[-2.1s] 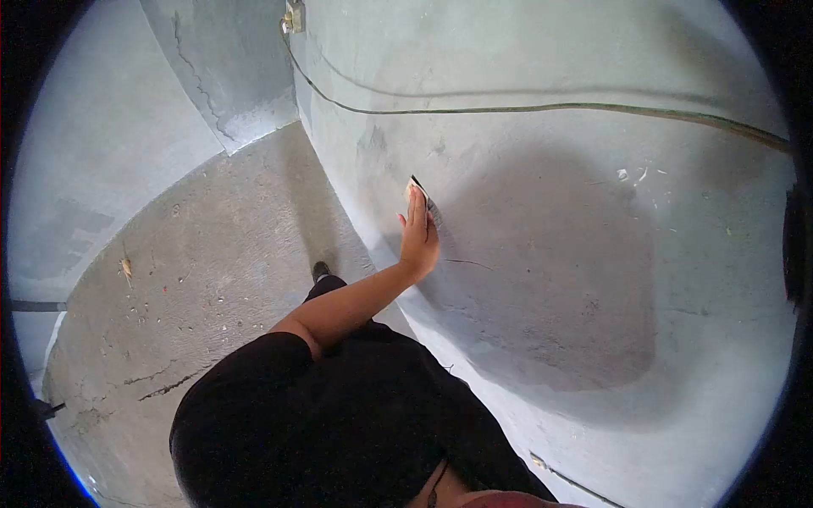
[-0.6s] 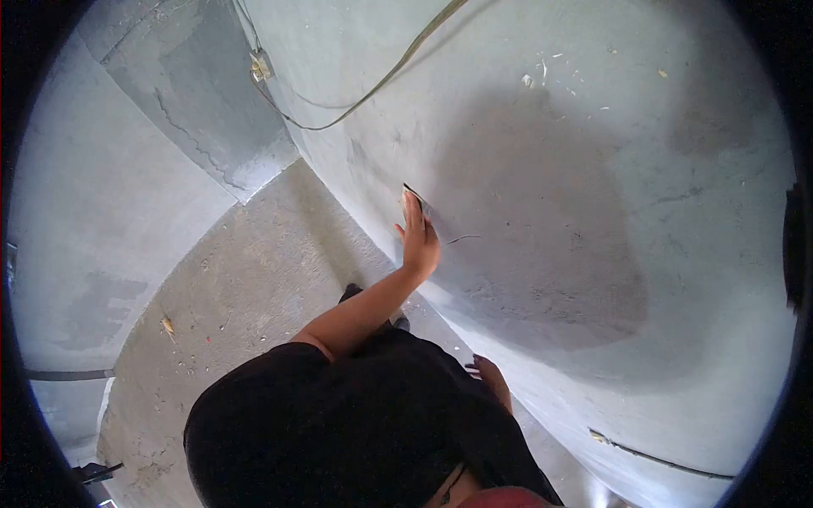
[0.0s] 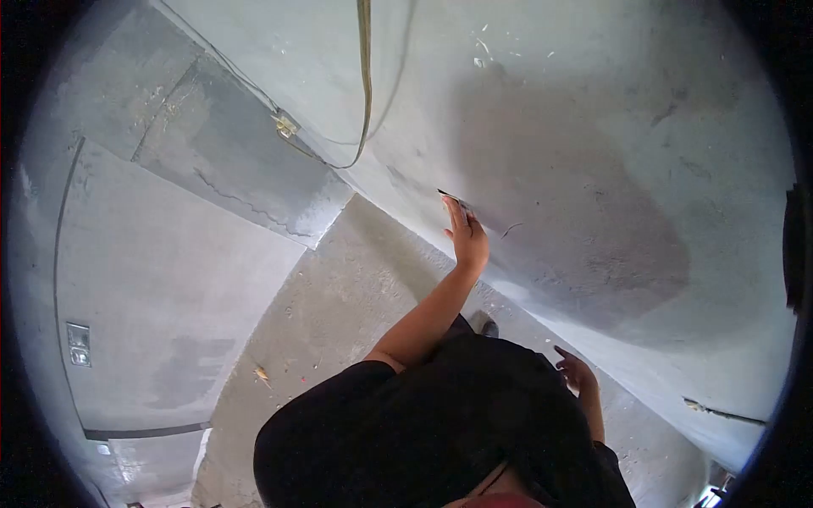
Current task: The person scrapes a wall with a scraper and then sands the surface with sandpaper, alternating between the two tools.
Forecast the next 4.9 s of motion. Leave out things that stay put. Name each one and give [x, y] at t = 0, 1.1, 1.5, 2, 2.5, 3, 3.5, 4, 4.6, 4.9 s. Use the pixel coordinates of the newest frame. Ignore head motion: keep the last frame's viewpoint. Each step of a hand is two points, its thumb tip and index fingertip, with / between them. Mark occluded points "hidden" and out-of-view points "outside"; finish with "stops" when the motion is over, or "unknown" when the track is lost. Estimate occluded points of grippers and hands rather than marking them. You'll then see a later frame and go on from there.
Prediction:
dark brown folded sandpaper: [452, 201] [461, 203] [459, 203] [456, 201] [453, 199] [453, 199] [444, 198] [347, 256] [278, 209] [281, 163]
left hand: [470, 216]/[446, 197] [478, 219]/[454, 199] [475, 220]/[452, 198] [475, 217]/[453, 197] [473, 216]/[448, 196] [466, 218]/[444, 196] [461, 216]/[440, 196] [353, 262]/[356, 258] [272, 214]/[289, 212] [275, 178]/[291, 175]
right hand: [562, 355]/[554, 351] [565, 394]/[566, 385] [569, 384]/[571, 367] [583, 374]/[586, 370] [569, 387]/[569, 383] [551, 373]/[550, 370] [548, 359]/[547, 356] [508, 300]/[509, 298] [271, 229]/[270, 209] [281, 182]/[283, 168]

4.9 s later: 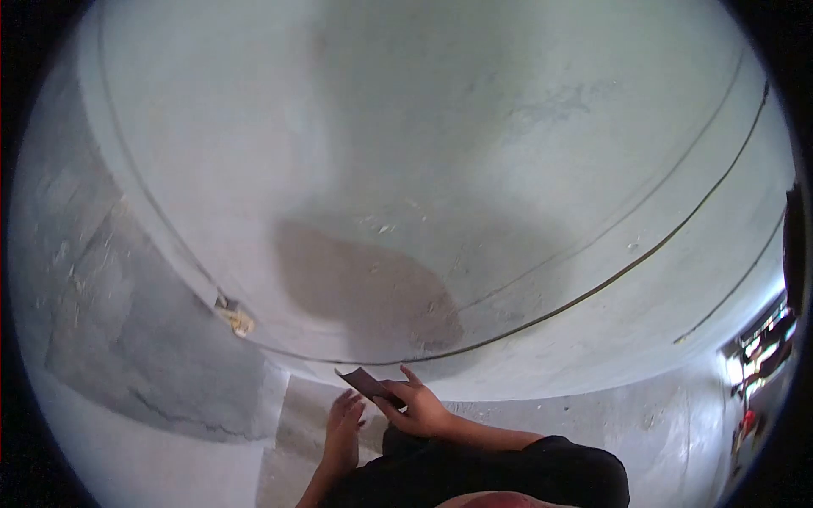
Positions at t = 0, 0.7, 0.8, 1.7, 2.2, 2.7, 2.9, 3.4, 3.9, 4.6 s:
dark brown folded sandpaper: [366, 385] [337, 301] [346, 307] [458, 346] [450, 346] [440, 343] [455, 346] [434, 342] [446, 343] [455, 346]
left hand: [356, 405]/[355, 393] [339, 310]/[361, 293] [345, 314]/[376, 304] [290, 263]/[274, 197] [286, 259]/[271, 197] [291, 264]/[267, 196] [289, 265]/[268, 197] [293, 274]/[269, 198] [288, 261]/[269, 201] unknown
right hand: [382, 406]/[373, 390] [339, 344]/[337, 308] [348, 343]/[348, 309] [444, 344]/[473, 346] [442, 342]/[466, 347] [433, 338]/[460, 345] [439, 338]/[466, 346] [427, 337]/[454, 343] [432, 337]/[460, 345] [441, 340]/[468, 346]

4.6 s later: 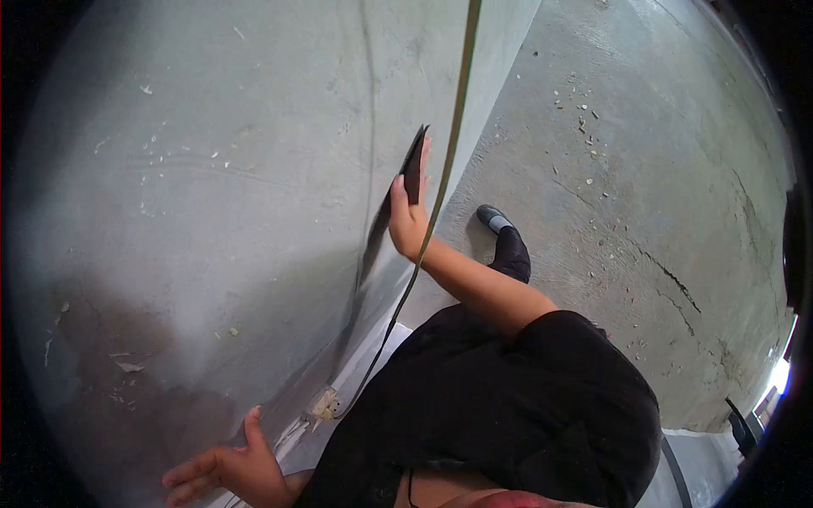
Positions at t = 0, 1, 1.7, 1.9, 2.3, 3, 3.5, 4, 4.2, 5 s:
dark brown folded sandpaper: [414, 166] [422, 154] [420, 157] [408, 186] [412, 179] [457, 208] [541, 245] [619, 242] [626, 243] [529, 28]
right hand: [397, 185]/[423, 145] [401, 175]/[429, 138] [400, 178]/[430, 141] [395, 198]/[419, 158] [398, 194]/[420, 159] [449, 230]/[451, 222] [559, 244]/[550, 233] [633, 243]/[618, 227] [638, 239]/[623, 229] [532, 22]/[523, 33]

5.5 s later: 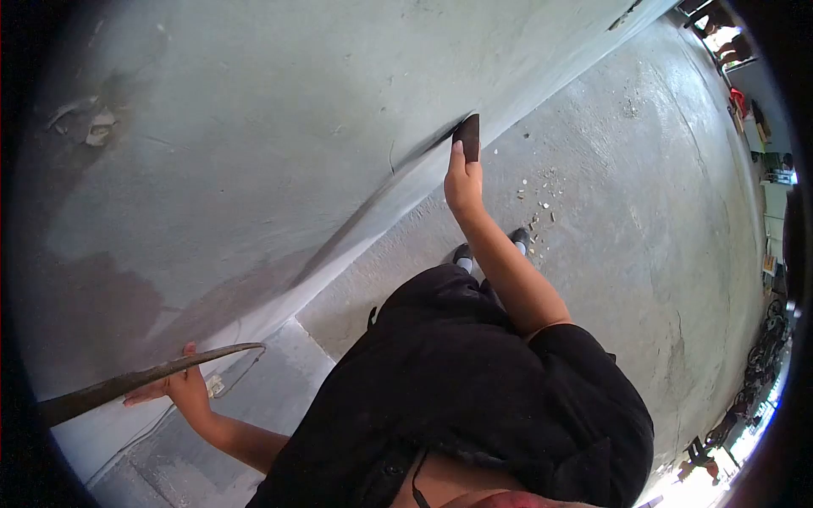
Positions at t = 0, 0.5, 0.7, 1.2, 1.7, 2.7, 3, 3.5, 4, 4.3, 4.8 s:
dark brown folded sandpaper: [467, 137] [475, 145] [491, 152] [440, 160] [431, 164] [420, 175] [459, 225] [533, 275] [398, 204] [363, 233] [373, 210]
left hand: [183, 351]/[171, 355] [188, 351]/[144, 364] [181, 356]/[136, 362] [173, 362]/[137, 368] [169, 345]/[130, 343] [160, 329]/[117, 330] [169, 350]/[136, 368] [178, 332]/[123, 382] [191, 339]/[128, 381] stops
right hand: [459, 143]/[465, 131] [471, 153]/[472, 144] [485, 155]/[488, 146] [426, 163]/[445, 153] [423, 164]/[438, 158] [415, 179]/[420, 168] [461, 227]/[445, 234] [536, 276]/[530, 268] [389, 212]/[389, 208] [357, 223]/[353, 216] [366, 208]/[362, 202]

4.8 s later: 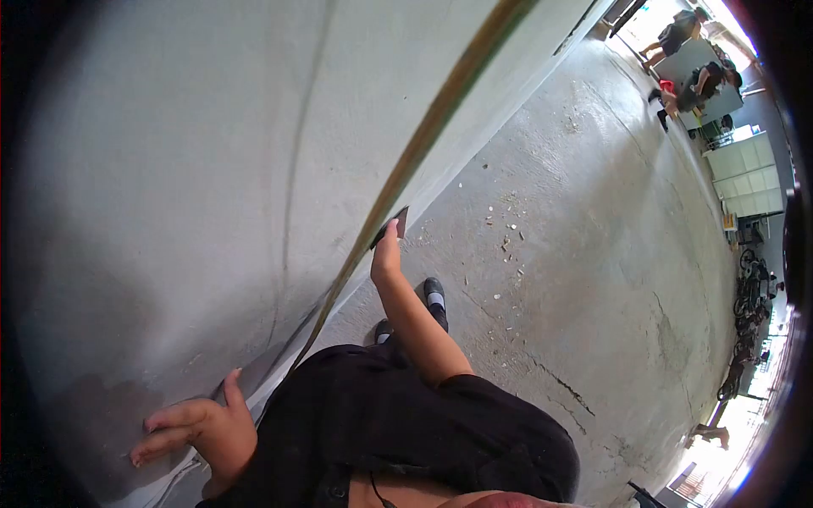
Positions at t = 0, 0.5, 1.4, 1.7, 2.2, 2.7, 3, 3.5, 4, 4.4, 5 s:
dark brown folded sandpaper: [395, 225] [392, 236] [400, 225] [389, 228] [386, 229] [410, 284] [420, 311] [422, 370] [397, 429] [348, 486] outside
left hand: [226, 368]/[145, 425] [226, 365]/[143, 424] [227, 367]/[145, 423] [226, 367]/[143, 423] [224, 368]/[144, 425] [223, 367]/[171, 403] [267, 464]/[213, 481] outside outside outside unknown
right hand: [392, 221]/[379, 221] [387, 230]/[383, 222] [392, 219]/[383, 213] [389, 222]/[380, 217] [395, 216]/[385, 215] [418, 279]/[408, 269] [427, 301]/[415, 297] [415, 363]/[409, 358] [387, 431]/[385, 422] [341, 487]/[340, 479] outside

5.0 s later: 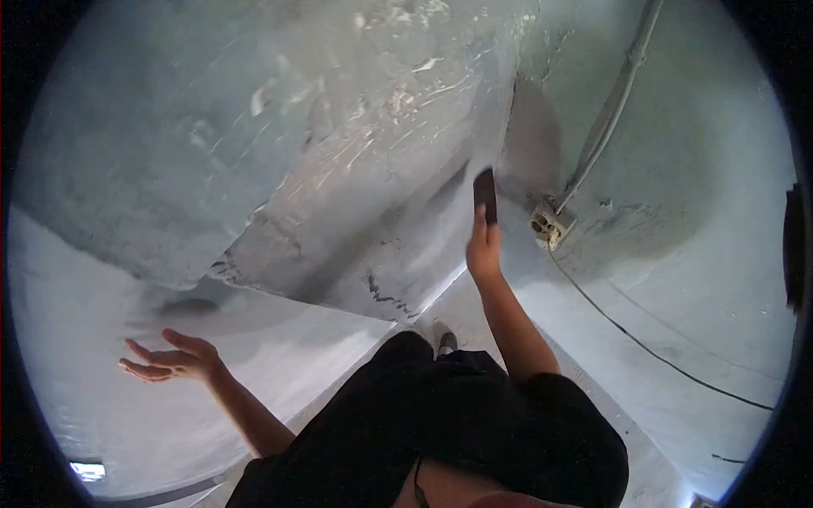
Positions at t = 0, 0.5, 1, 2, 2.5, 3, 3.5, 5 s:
dark brown folded sandpaper: [485, 196] [470, 158] [449, 180] [457, 170] [454, 175] [463, 167] [450, 180] [464, 168]
right hand: [476, 211]/[475, 206] [452, 172]/[476, 153] [438, 184]/[463, 165] [445, 178]/[469, 161] [439, 184]/[463, 166] [445, 180]/[467, 162] [439, 182]/[463, 166] [444, 178]/[468, 163]

